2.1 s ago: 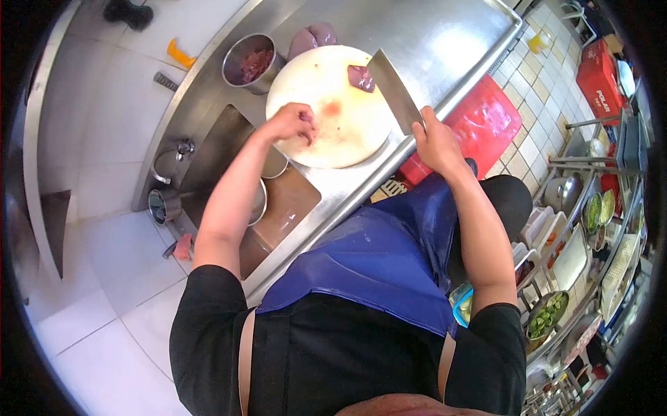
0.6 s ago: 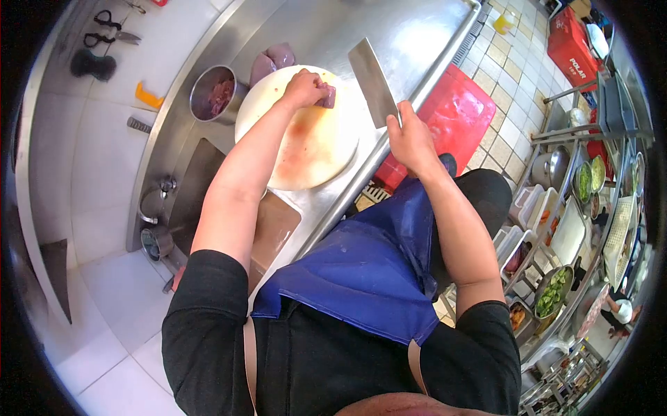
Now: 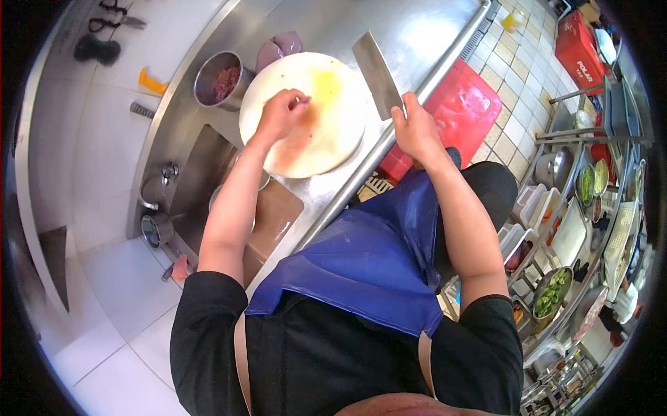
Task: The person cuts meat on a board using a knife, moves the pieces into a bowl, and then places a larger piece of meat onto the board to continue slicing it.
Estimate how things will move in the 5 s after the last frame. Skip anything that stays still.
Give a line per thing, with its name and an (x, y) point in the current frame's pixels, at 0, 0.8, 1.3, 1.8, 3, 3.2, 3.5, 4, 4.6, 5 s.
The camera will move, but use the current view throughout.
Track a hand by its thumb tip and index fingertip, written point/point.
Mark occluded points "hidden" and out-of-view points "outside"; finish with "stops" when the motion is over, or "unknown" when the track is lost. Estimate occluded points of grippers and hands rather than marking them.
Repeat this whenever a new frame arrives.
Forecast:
steel cleaver with wooden handle: (378, 77) (321, 145) (324, 158) (308, 136) (313, 160) (325, 168) (306, 151) (313, 146) (309, 161) (298, 148)
small chunk of liver: (298, 103) (312, 163) (315, 161) (314, 164) (313, 157) (312, 156) (315, 155) (317, 155) (318, 144) (320, 139)
left hand: (304, 104)/(306, 98) (308, 155)/(306, 146) (315, 156)/(314, 147) (314, 156)/(312, 146) (313, 168)/(311, 160) (314, 167)/(311, 160) (313, 166)/(310, 158) (312, 169)/(307, 156) (315, 171)/(312, 166) (318, 176)/(317, 167)
right hand: (396, 106)/(403, 99) (354, 167)/(355, 155) (361, 191)/(360, 178) (343, 165)/(342, 155) (357, 187)/(354, 178) (367, 194)/(363, 183) (344, 171)/(343, 161) (352, 166)/(352, 160) (351, 177)/(349, 170) (329, 159)/(333, 151)

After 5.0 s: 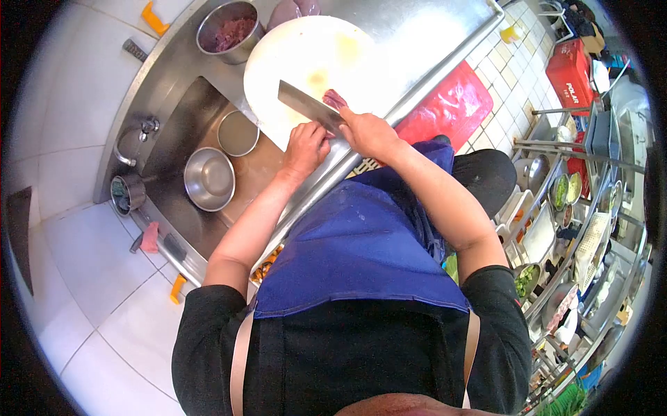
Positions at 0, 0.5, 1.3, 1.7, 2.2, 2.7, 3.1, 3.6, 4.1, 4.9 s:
steel cleaver with wooden handle: (312, 107) (346, 86) (321, 113) (335, 126) (392, 73) (373, 88) (373, 86) (374, 89) stops
small chunk of liver: (335, 101) (335, 101) (335, 101) (335, 101) (339, 104) (276, 83) (234, 16) hidden hidden hidden
large piece of liver: (293, 10) (293, 10) (293, 10) (293, 10) (293, 10) (293, 10) (293, 10) (297, 9) (293, 10) (317, 60)
left hand: (326, 140)/(326, 131) (314, 123)/(313, 121) (306, 118)/(302, 116) (286, 109)/(283, 108) (330, 103)/(346, 87) (275, 91)/(281, 83) (238, 13)/(237, 2) (296, 17)/(285, 12) (287, 15)/(283, 11) (315, 62)/(296, 27)
right hand: (343, 124)/(348, 116) (375, 110)/(379, 102) (354, 138)/(355, 130) (377, 147)/(374, 140) (411, 100)/(415, 96) (397, 110)/(400, 106) (398, 109)/(401, 106) (399, 116)/(402, 113) (404, 125)/(406, 122) (398, 117)/(401, 116)

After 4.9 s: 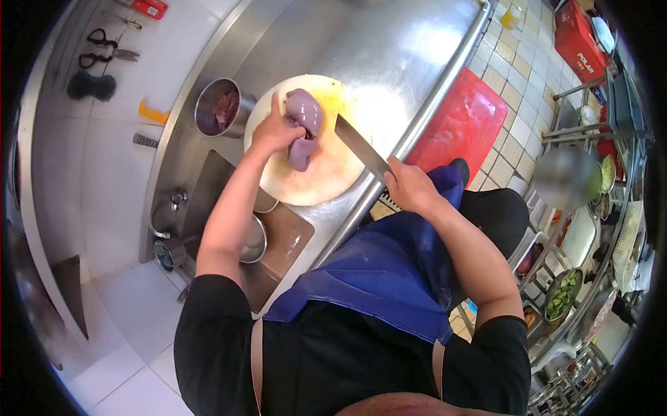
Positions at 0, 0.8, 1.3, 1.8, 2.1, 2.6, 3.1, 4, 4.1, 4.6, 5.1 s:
steel cleaver with wooden handle: (364, 150) (373, 117) (331, 149) (300, 131) (292, 128) (290, 134) (305, 154) (349, 137) (345, 137) (341, 142) (338, 144)
large piece of liver: (303, 127) (295, 108) (299, 140) (294, 140) (290, 140) (288, 141) (283, 147) (307, 160) stops
smooth rounded liver lobe: hidden hidden hidden hidden hidden hidden (283, 122) (308, 118) (308, 118) (309, 110) (315, 105)
left hand: (301, 131)/(277, 96) (291, 113)/(267, 104) (290, 143)/(281, 142) (286, 143)/(280, 146) (279, 141)/(274, 143) (279, 138)/(275, 140) (265, 140)/(266, 145) (300, 179)/(291, 169) (311, 177)/(293, 153) (292, 153)/(283, 150) (290, 159)/(289, 159)
right hand: (389, 172)/(393, 169) (393, 150)/(399, 148) (354, 174)/(361, 172) (319, 158)/(326, 152) (312, 155)/(318, 150) (311, 161)/(317, 154) (331, 177)/(332, 170) (373, 167)/(379, 160) (369, 170)/(374, 163) (373, 158)/(375, 152) (366, 170)/(373, 164)

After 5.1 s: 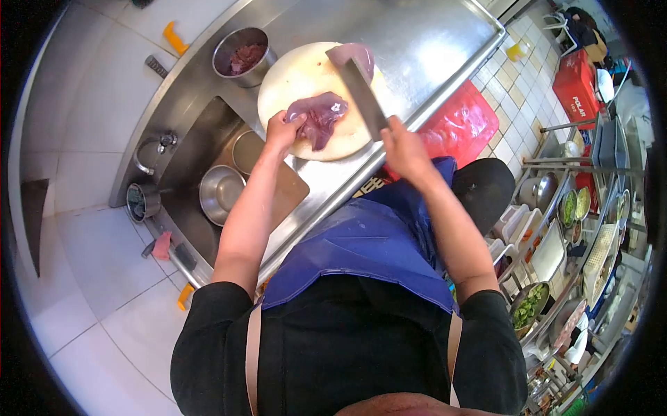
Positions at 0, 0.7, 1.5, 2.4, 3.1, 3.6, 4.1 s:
steel cleaver with wooden handle: (364, 100) (308, 107) (324, 123) (329, 131) (369, 108) (367, 120) (373, 132)
large piece of liver: (317, 116) (316, 118) (317, 123) (295, 133) (300, 119) (330, 127) (323, 118)
medium glossy liver chunk: hidden hidden hidden (323, 109) (371, 82) stops
left hand: (305, 112)/(302, 113) (307, 117)/(304, 118) (304, 126)/(299, 126) (289, 125)/(291, 123) (290, 117)/(290, 106) (325, 122)/(314, 113) (320, 117)/(322, 117)
right hand: (385, 128)/(391, 126) (336, 134)/(339, 128) (352, 154)/(353, 148) (361, 160)/(361, 154) (391, 134)/(394, 130) (379, 147)/(379, 152) (387, 155)/(386, 161)

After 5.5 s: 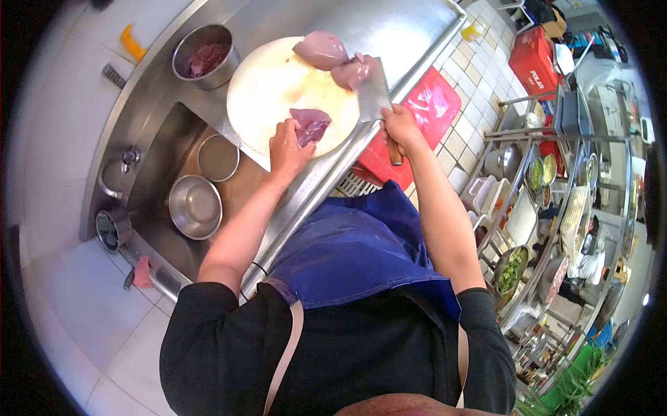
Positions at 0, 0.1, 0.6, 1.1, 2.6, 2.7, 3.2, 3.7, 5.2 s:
steel cleaver with wooden handle: (374, 92) (385, 104) (352, 125) (352, 114) (338, 112) (337, 115) (338, 130) (332, 125) (316, 161)
left hand: (310, 140)/(298, 124) (309, 139)/(296, 123) (306, 132)/(292, 118) (297, 122)/(296, 125) (319, 108)/(307, 90) unknown
right hand: (382, 106)/(381, 112) (393, 120)/(390, 125) (366, 143)/(361, 149) (369, 131)/(362, 136) (346, 135)/(344, 139) (343, 138)/(342, 142) (343, 153)/(346, 161) (339, 149)/(341, 156) (333, 171)/(336, 175)

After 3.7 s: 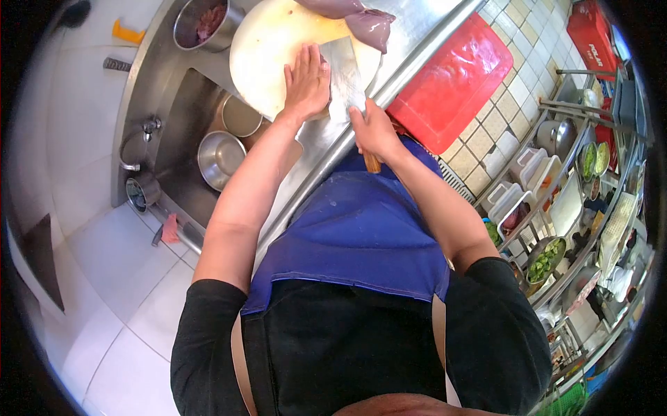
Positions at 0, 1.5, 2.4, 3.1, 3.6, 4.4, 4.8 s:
steel cleaver with wooden handle: (343, 80) (325, 121) (365, 93) (378, 88) (373, 79) (390, 88) (381, 88)
large piece of liver: hidden (327, 75) (313, 73) (313, 73) (323, 75) (326, 83) (326, 87)
thin dark liver slice: hidden hidden (254, 87) (253, 54) (249, 65) stops
right hand: (351, 107)/(355, 114) (343, 132)/(350, 135) (391, 116)/(391, 117) (396, 113)/(393, 112) (388, 103)/(386, 104) (405, 114)/(401, 116) (399, 113)/(395, 115)

